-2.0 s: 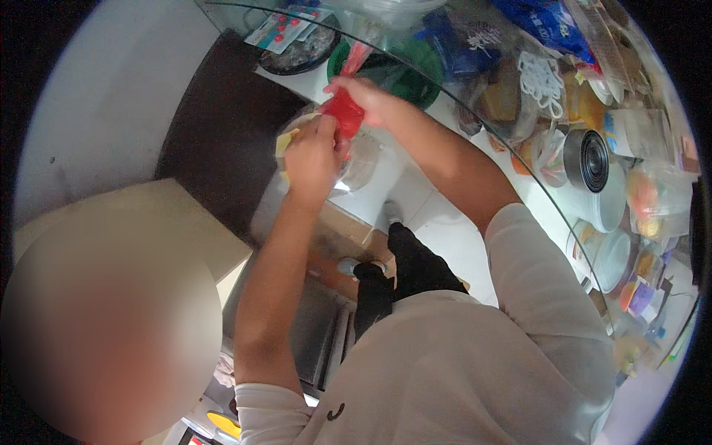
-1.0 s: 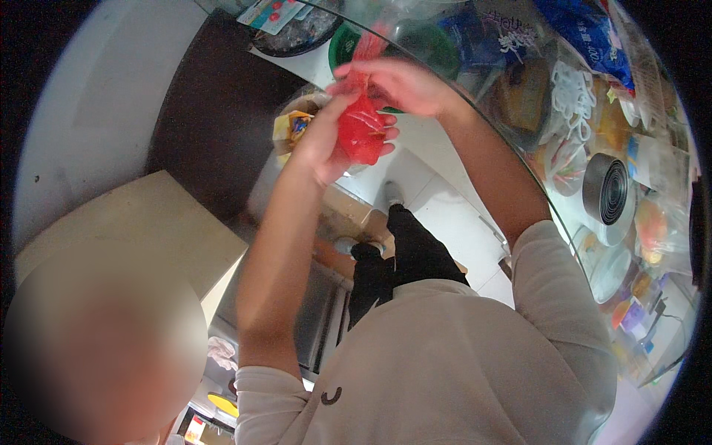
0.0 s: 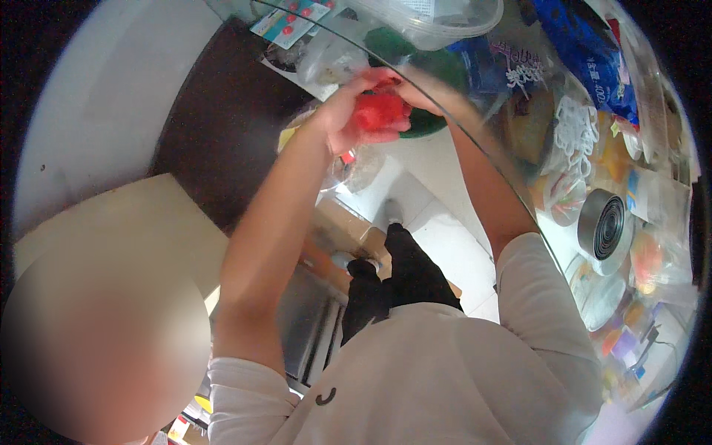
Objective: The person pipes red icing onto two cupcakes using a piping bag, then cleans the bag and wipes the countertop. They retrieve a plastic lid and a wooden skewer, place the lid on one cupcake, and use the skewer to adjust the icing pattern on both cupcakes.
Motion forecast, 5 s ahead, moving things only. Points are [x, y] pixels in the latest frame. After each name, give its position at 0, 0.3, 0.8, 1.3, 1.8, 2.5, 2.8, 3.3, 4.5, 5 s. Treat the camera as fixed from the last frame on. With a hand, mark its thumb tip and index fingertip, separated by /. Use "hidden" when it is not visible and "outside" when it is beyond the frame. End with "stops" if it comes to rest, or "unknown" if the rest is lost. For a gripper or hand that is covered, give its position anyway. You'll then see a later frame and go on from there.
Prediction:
red icing piping bag: [378, 110] [381, 88] [381, 93] [382, 97] [372, 95] [365, 99] stops
white cleaning cloth: [213, 359] [213, 359] [213, 359] [213, 359] [213, 359] [213, 359] [213, 359] [208, 356] [323, 399] [339, 420]
left hand: [372, 78]/[395, 96] [372, 56]/[398, 79] [368, 75]/[383, 94] [376, 87]/[375, 95] [327, 158]/[324, 151] [331, 289]/[332, 287] [307, 325]/[306, 318] [216, 360]/[204, 364] [346, 415]/[334, 415] [337, 435]/[334, 432]
right hand: [377, 82]/[364, 85] [386, 72]/[372, 78] [383, 95]/[380, 85] [373, 96]/[372, 96] [375, 81]/[378, 73] [405, 84]/[403, 71] [354, 219]/[345, 205] [313, 336]/[306, 327] [293, 404]/[290, 400] [302, 420]/[297, 412]

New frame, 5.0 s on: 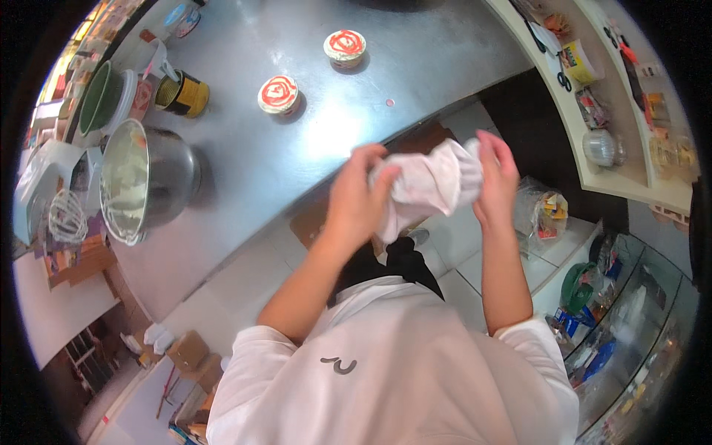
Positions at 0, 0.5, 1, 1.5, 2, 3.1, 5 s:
white cleaning cloth: [428, 186] [370, 106] [316, 131] [459, 89] [485, 77] [506, 49] [353, 32]
left hand: [391, 169]/[377, 157] [344, 222]/[346, 207] [361, 248]/[363, 242] [340, 265]/[341, 261] [313, 282]/[314, 283] [318, 290]/[323, 291] unknown
right hand: [483, 140]/[479, 132] [342, 115]/[362, 82] [297, 176]/[292, 145] [454, 84]/[468, 89] [470, 71]/[497, 78] [519, 36]/[514, 42] [49, 195]/[53, 177]

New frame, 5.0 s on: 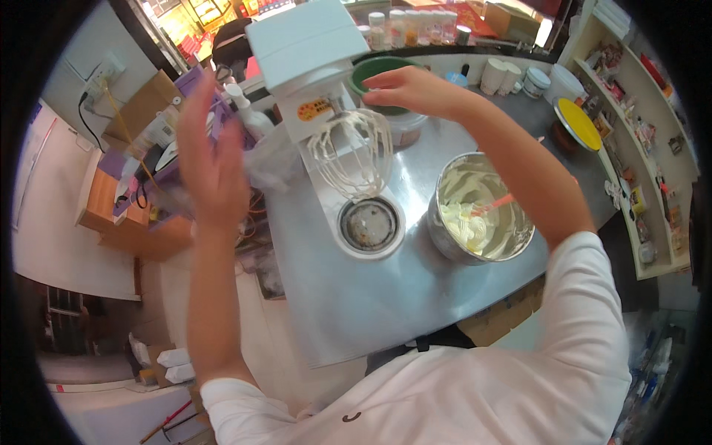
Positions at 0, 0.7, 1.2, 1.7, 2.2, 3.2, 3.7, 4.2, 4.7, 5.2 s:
wire whisk attachment: [352, 154] [349, 150] [351, 154] [370, 205] [469, 211] stops
clear plastic bag: [270, 162] [270, 162] [270, 162] [270, 162] [270, 162] [260, 153] [342, 253] [472, 325] [453, 231] [475, 223]
left hand: [236, 123]/[221, 83] [319, 6]/outside [327, 12]/outside unknown
right hand: [380, 100]/[377, 91] [335, 106]/[326, 111] [334, 118]/[349, 116] [363, 170]/[389, 159] [474, 198]/[481, 187] [488, 215]/[486, 188] [343, 229]/[333, 201] [543, 312]/[549, 298] [536, 243]/[530, 240] [543, 240]/[552, 240]

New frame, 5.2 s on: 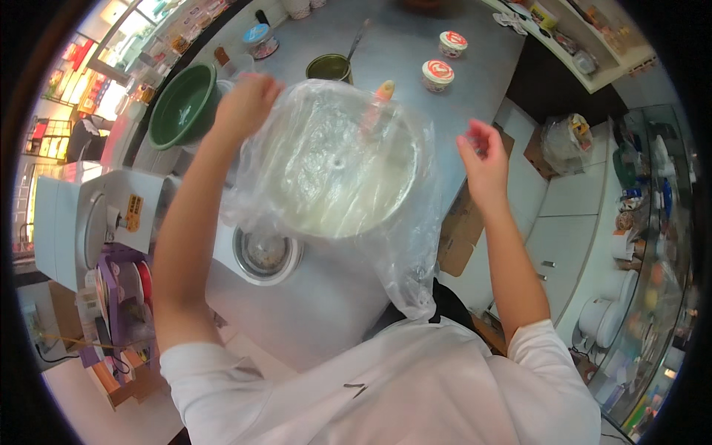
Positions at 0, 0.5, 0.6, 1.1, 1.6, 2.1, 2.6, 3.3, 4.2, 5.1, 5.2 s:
wire whisk attachment: [338, 164] hidden hidden hidden hidden hidden [573, 119] hidden hidden hidden hidden
steel mixing bowl of cream with spatula: [339, 159] [332, 192] [330, 197] [338, 189] [360, 184] [421, 141] [569, 111] [501, 117] hidden hidden hidden
clear plastic bag: [345, 178] [365, 193] [351, 198] [322, 192] [357, 186] [426, 152] [570, 124] [500, 127] hidden hidden hidden
steel refrigerator door: hidden [495, 115] [495, 115] [485, 83] [534, 103] stops
open tin can with yellow label: [329, 70] [329, 70] [329, 70] [329, 70] [329, 70] [329, 70] [329, 70] [329, 70] [329, 70] [329, 70] [321, 89]
long metal slotted spoon: [356, 42] [356, 42] [356, 42] [356, 42] [356, 42] [356, 42] [356, 42] [356, 42] [356, 42] [356, 42] [335, 59]
left hand: [281, 88]/[271, 88] [254, 203]/[253, 211] [254, 230]/[254, 236] [274, 271]/[278, 264] [309, 233]/[302, 237] [335, 209]/[335, 223] [543, 74]/[535, 84] [496, 85]/[494, 64] [505, 97]/[496, 76] [334, 100]/[313, 114] [307, 99]/[302, 114]
right hand: [441, 138]/[455, 126] [447, 120]/[442, 108] [498, 113]/[494, 106] [484, 88]/[476, 91] [570, 117]/[566, 121] [413, 92]/[408, 86] [604, 111]/[602, 107] [510, 124]/[516, 125] [470, 104]/[470, 104] [561, 182]/[560, 184] [555, 182]/[553, 185]

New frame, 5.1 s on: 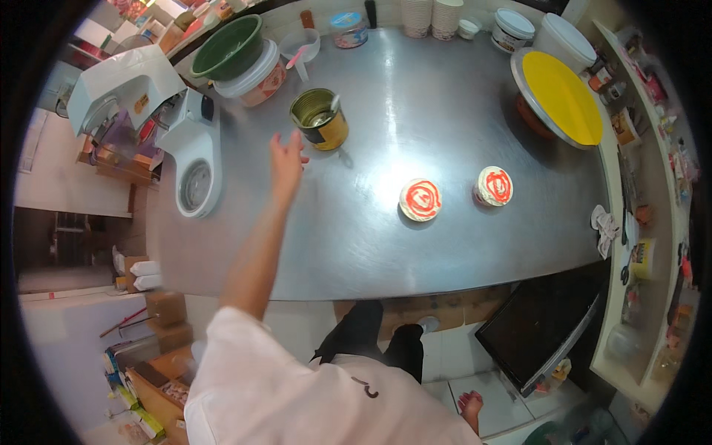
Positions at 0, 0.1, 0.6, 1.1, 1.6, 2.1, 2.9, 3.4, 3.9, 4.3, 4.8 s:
open tin can with yellow label: [319, 119] [317, 122] [309, 148] [354, 250] [404, 271] [503, 336] [480, 297] [464, 312] [459, 313] stops
long metal slotted spoon: [330, 109] [334, 108] [324, 157] [372, 302] [441, 372] [532, 398] [556, 295] [574, 233] hidden hidden hidden
left hand: [302, 141]/[288, 136] [301, 120]/[299, 127] [282, 149]/[288, 147] [321, 246]/[325, 239] [371, 260]/[380, 248] [491, 323]/[491, 316] [467, 294]/[462, 289] [445, 311]/[443, 306] [440, 313]/[437, 308] [436, 315]/[434, 310] [433, 316]/[433, 310]
right hand: [474, 391]/[473, 390] [465, 386]/[462, 384] [456, 368]/[457, 362] [352, 316]/[366, 300] [437, 403]/[436, 401] [501, 422]/[506, 420] [547, 312]/[550, 302] [578, 241]/[579, 237] [577, 226]/[575, 217] [565, 212]/[563, 208] [567, 256]/[568, 253]

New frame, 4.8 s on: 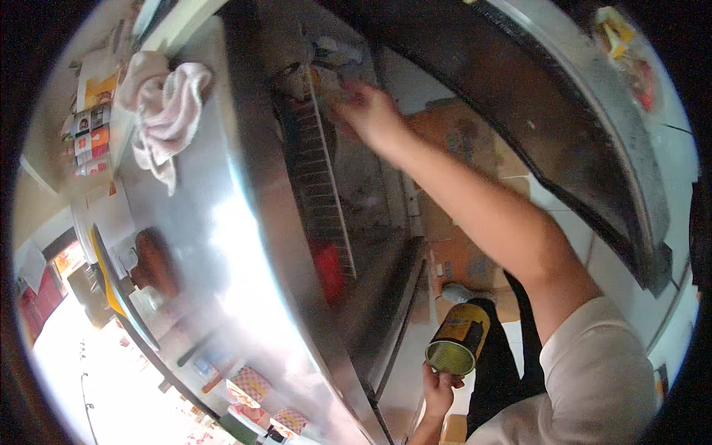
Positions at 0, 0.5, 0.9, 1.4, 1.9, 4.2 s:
steel refrigerator door: [545, 117] [481, 115] [412, 190] hidden hidden hidden
open tin can with yellow label: [458, 339] [443, 385] outside outside [316, 438] outside
left hand: [446, 369]/[441, 362] [426, 410]/[420, 397] outside/[382, 440] outside outside outside
right hand: [331, 105]/[334, 87] [567, 247]/[564, 254] [392, 263]/[391, 243] [412, 444]/[406, 429] [384, 425]/[379, 406] outside

